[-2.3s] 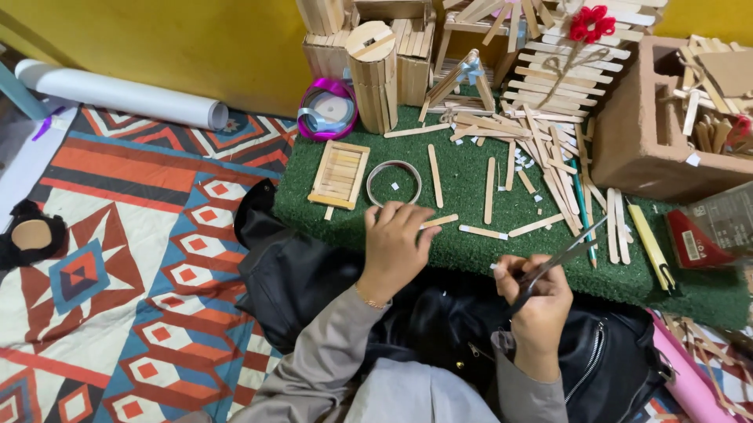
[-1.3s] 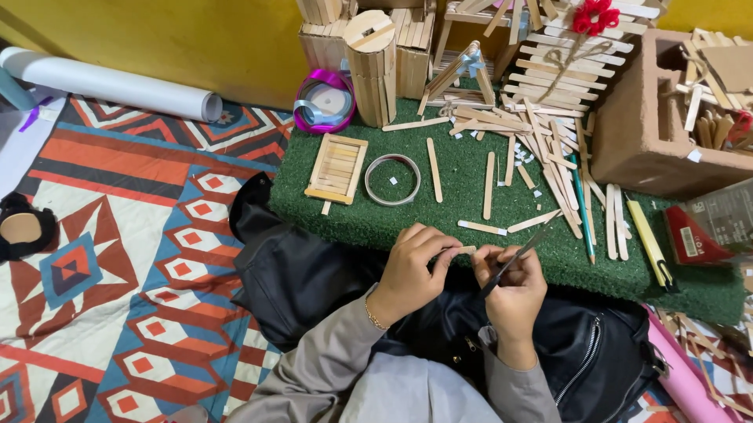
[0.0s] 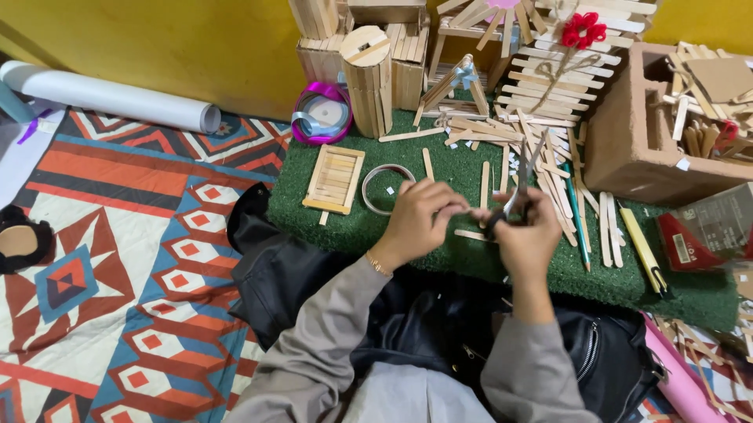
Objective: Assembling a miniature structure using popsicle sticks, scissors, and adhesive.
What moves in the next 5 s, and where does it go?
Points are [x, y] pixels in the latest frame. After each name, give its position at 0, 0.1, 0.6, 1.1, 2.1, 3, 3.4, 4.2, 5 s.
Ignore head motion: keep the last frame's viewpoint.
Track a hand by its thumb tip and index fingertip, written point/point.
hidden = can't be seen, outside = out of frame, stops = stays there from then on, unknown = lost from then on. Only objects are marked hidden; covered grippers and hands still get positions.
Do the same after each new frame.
black-handled scissors: [519, 193] [520, 169] [529, 128] [528, 126] [529, 130] [522, 133] [545, 132] [501, 156] [558, 124]
short popsicle stick with taped ends: [466, 210] [477, 186] [488, 126] [488, 120] [486, 131] [486, 131] [486, 131] hidden [493, 123]
long plain popsicle stick: [428, 168] [428, 168] [428, 168] [428, 168] [428, 168] [446, 176] [438, 178] [437, 184] [429, 198]
left hand: [464, 206]/[466, 209] [471, 181]/[472, 183] [468, 140]/[472, 134] [463, 135]/[467, 127] [444, 130]/[442, 132] [436, 189]/[431, 196] [441, 187]/[434, 197] [447, 185]/[443, 179] [494, 119]/[494, 121]
right hand: [476, 209]/[515, 192] [480, 191]/[513, 172] [500, 145]/[517, 129] [498, 146]/[517, 132] [503, 148]/[520, 135] [513, 162]/[522, 131] [523, 144]/[535, 136] [493, 154]/[504, 151] [534, 148]/[538, 134]

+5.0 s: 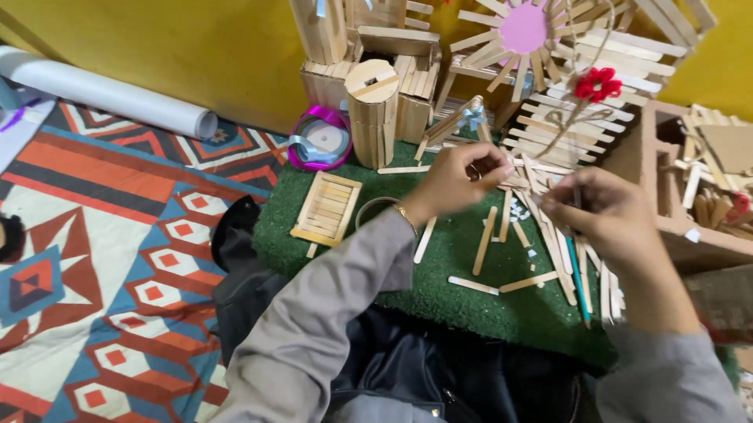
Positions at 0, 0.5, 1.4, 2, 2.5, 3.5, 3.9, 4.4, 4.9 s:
black-handled scissors: [576, 188] [513, 148] [511, 158] [549, 149] [572, 179] [575, 184] stops
short popsicle stick with taped ends: [508, 183] [492, 172] [496, 164] [504, 171] [504, 183] [496, 168] stops
left hand: [510, 173]/[509, 174] [490, 162]/[494, 161] [496, 164]/[499, 162] [481, 151]/[487, 150] [487, 158]/[491, 162] [489, 165]/[495, 162] stops
right hand: [549, 206]/[554, 192] [502, 179]/[512, 148] [498, 175]/[509, 157] [544, 173]/[555, 155] [549, 204]/[560, 170] [499, 176]/[505, 165] stops

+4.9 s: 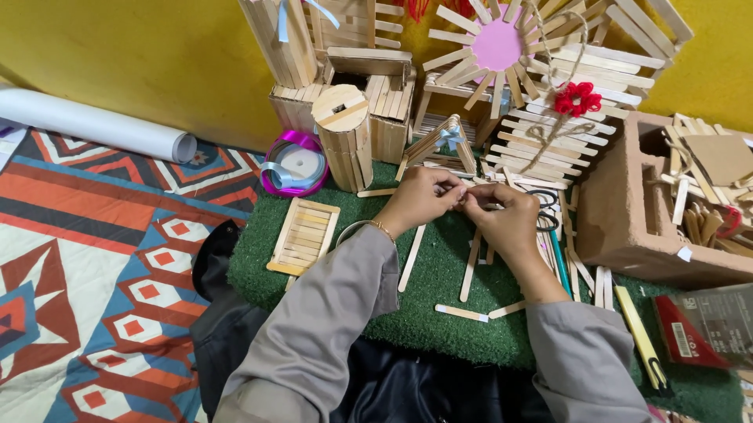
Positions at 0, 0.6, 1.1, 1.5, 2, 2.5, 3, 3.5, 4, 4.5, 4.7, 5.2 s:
short popsicle stick with taped ends: [466, 192] [464, 193] [463, 192] [465, 193] [465, 195] [465, 196] [466, 198] [466, 196] [473, 204] stops

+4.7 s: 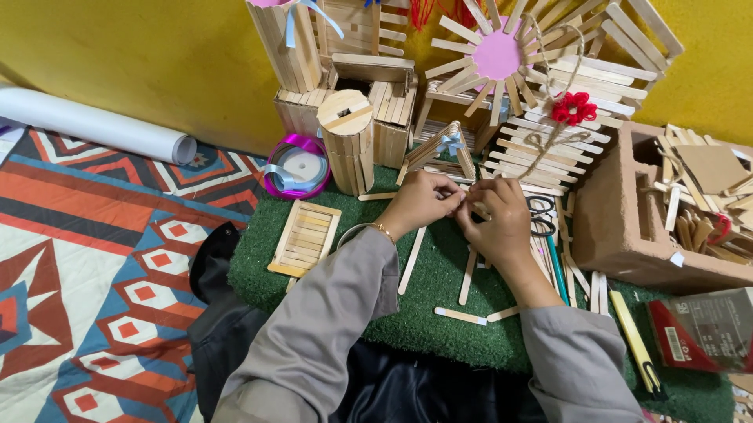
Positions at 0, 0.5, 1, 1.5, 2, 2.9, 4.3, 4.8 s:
right hand: [469, 201]/[469, 200] [465, 204]/[467, 204] [470, 202]/[471, 203] [473, 202]/[474, 204] [476, 204]/[477, 205] [477, 204]/[477, 205] [466, 215]/[470, 213] [465, 217]/[461, 212]

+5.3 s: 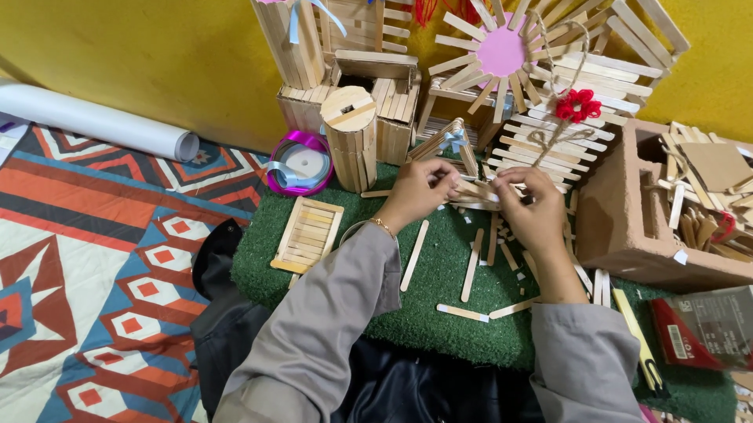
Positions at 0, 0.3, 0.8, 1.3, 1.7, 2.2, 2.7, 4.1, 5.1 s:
right hand: [495, 183]/[498, 184] [507, 186]/[499, 178] [485, 197]/[485, 187] [478, 197]/[483, 190] [475, 203]/[482, 197] [474, 204]/[477, 200] stops

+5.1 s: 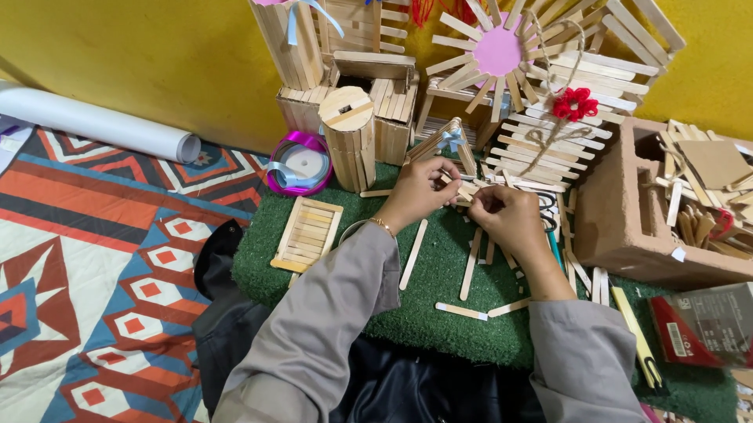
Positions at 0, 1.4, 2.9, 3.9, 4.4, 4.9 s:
long plain popsicle stick: [413, 255] [413, 255] [413, 255] [413, 255] [434, 249] [425, 233]
left hand: [458, 184]/[457, 177] [456, 182]/[457, 177] [454, 179]/[454, 167] [429, 258]/[410, 235] [432, 254]/[432, 235] [425, 244]/[433, 233]

